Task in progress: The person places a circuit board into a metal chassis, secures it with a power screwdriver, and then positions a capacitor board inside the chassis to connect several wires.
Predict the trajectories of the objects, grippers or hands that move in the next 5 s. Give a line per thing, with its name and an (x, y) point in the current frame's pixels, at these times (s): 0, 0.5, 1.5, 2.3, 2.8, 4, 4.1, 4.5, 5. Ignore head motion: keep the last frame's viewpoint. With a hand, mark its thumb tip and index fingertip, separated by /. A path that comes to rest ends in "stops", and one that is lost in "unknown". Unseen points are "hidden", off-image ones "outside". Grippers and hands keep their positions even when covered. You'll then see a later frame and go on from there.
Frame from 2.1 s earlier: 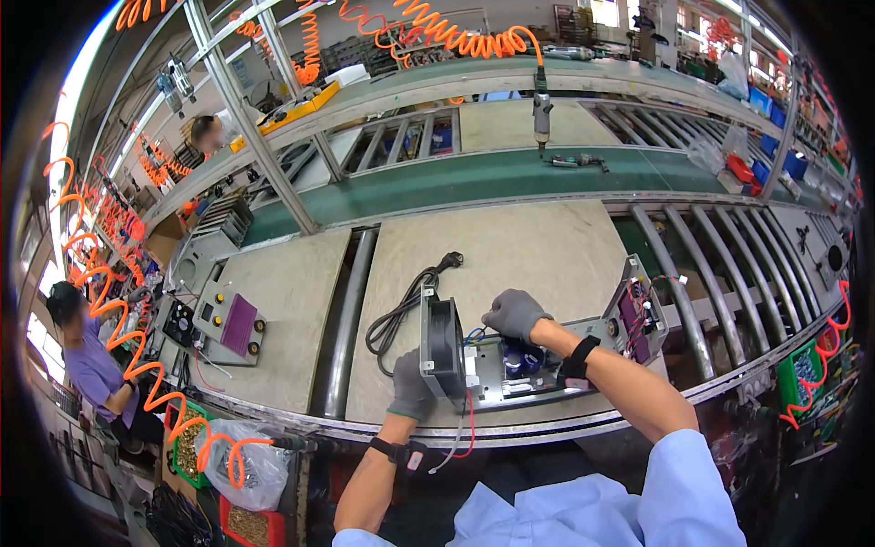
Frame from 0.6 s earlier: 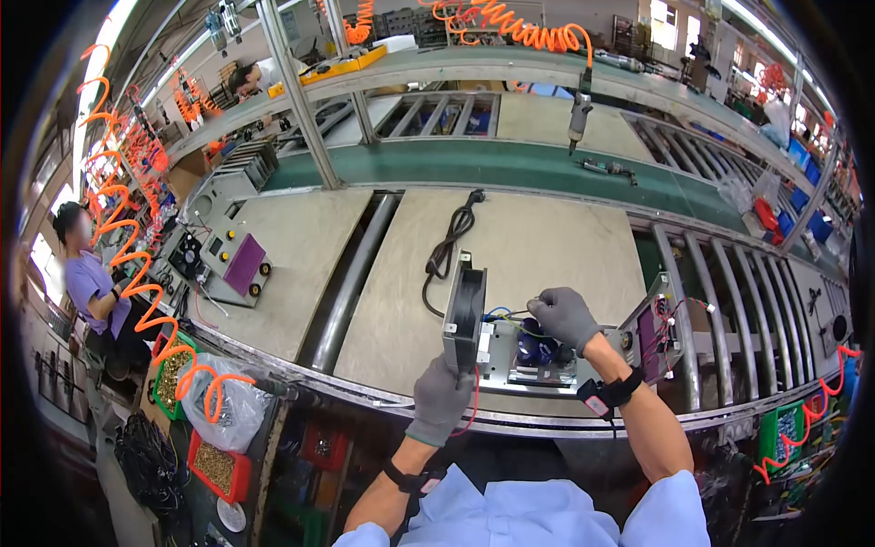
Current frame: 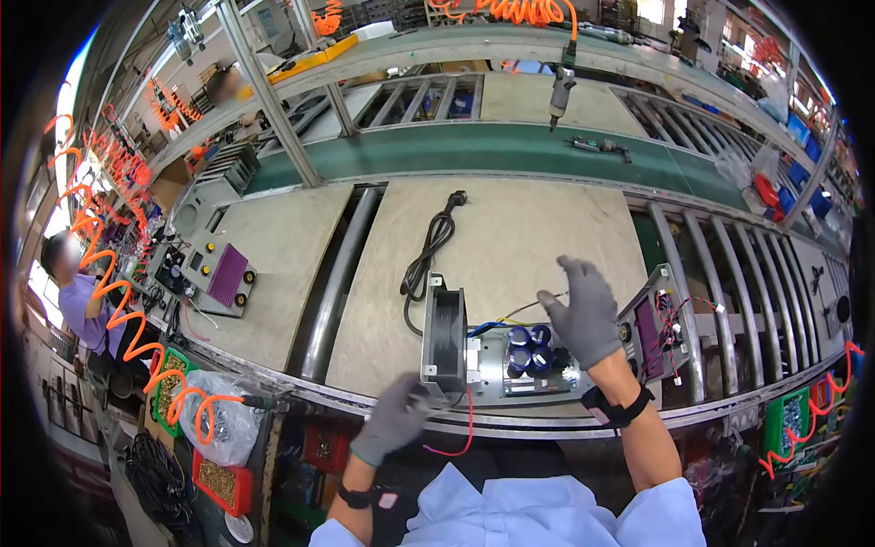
black power cord with plug: (428, 254) (430, 245) (431, 241) (436, 239) stops
yellow ground wire: (520, 310) (516, 308) (496, 280) (464, 294) (494, 317) (469, 312) (470, 312) (474, 313) (477, 309)
left hand: (431, 394)/(428, 375) (447, 291)/(451, 298) (469, 305)/(474, 312) (459, 294)/(472, 300) (461, 302)/(471, 309) (460, 307)/(465, 309) (460, 307)/(465, 309) (462, 307)/(466, 309) (468, 305)/(471, 305)
right hand: (548, 289)/(558, 272) (512, 317)/(518, 307) (499, 286)/(497, 281) (472, 308)/(469, 302) (480, 307)/(480, 310) (480, 320)/(475, 316) (477, 321)/(473, 316) (487, 314)/(487, 297) (479, 311)/(484, 319)

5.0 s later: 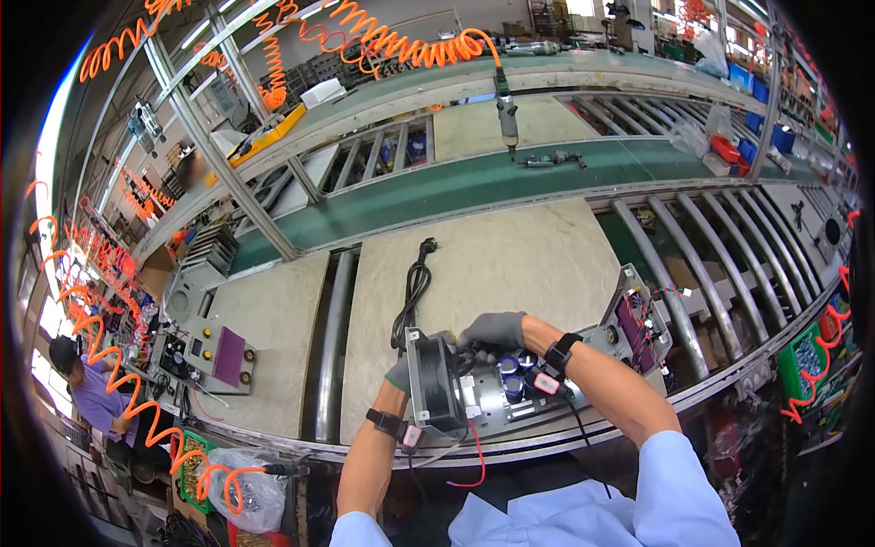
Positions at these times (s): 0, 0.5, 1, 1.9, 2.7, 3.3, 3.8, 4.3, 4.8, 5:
yellow ground wire: (463, 348) (465, 344) (466, 342) (499, 372) (496, 367) (496, 379) (516, 334) (514, 393) stops
left hand: (451, 347)/(453, 346) (441, 347)/(445, 346) (439, 351)/(441, 350) (359, 504)/(369, 489) (445, 453)/(451, 436) (499, 386)/(504, 398) (515, 425)/(522, 430) (529, 437)/(534, 436) (511, 423)/(505, 414) (509, 423)/(504, 415)
right hand: (463, 350)/(469, 356) (468, 336)/(469, 343) (464, 336)/(470, 344) (520, 361)/(509, 367) (513, 358)/(513, 367) (512, 370)/(515, 384) (498, 352)/(510, 326) (515, 417)/(518, 415) (525, 399)/(529, 416) (526, 430)/(537, 433)

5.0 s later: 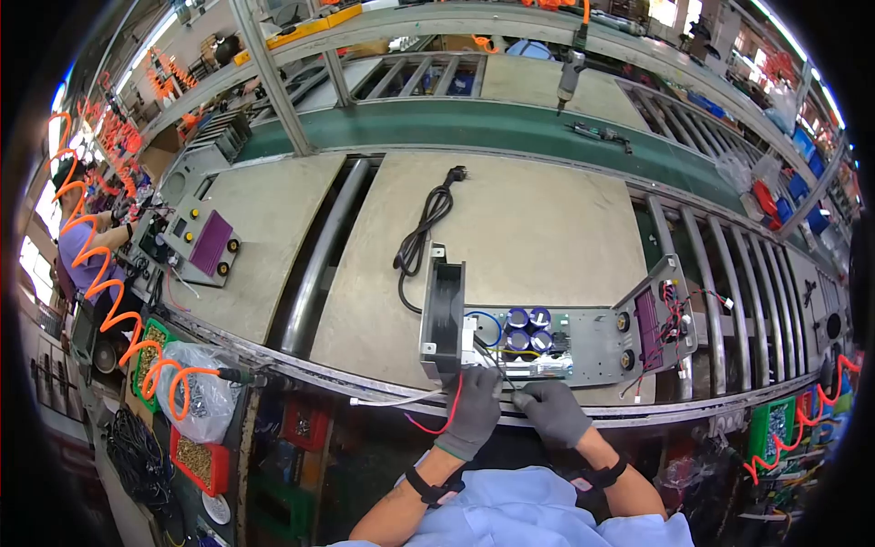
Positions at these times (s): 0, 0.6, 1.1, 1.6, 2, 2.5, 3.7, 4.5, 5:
left hand: (497, 381)/(495, 372) (507, 378)/(510, 358) (502, 378)/(507, 360) (500, 381)/(508, 360) (501, 377)/(505, 361) (498, 373)/(504, 353) stops
right hand: (515, 394)/(523, 401) (523, 396)/(527, 414) (518, 406)/(522, 422) (510, 409)/(523, 414) (534, 395)/(539, 392) (543, 369)/(541, 362) (536, 371)/(538, 363) (533, 375)/(536, 371) (530, 373)/(535, 372)

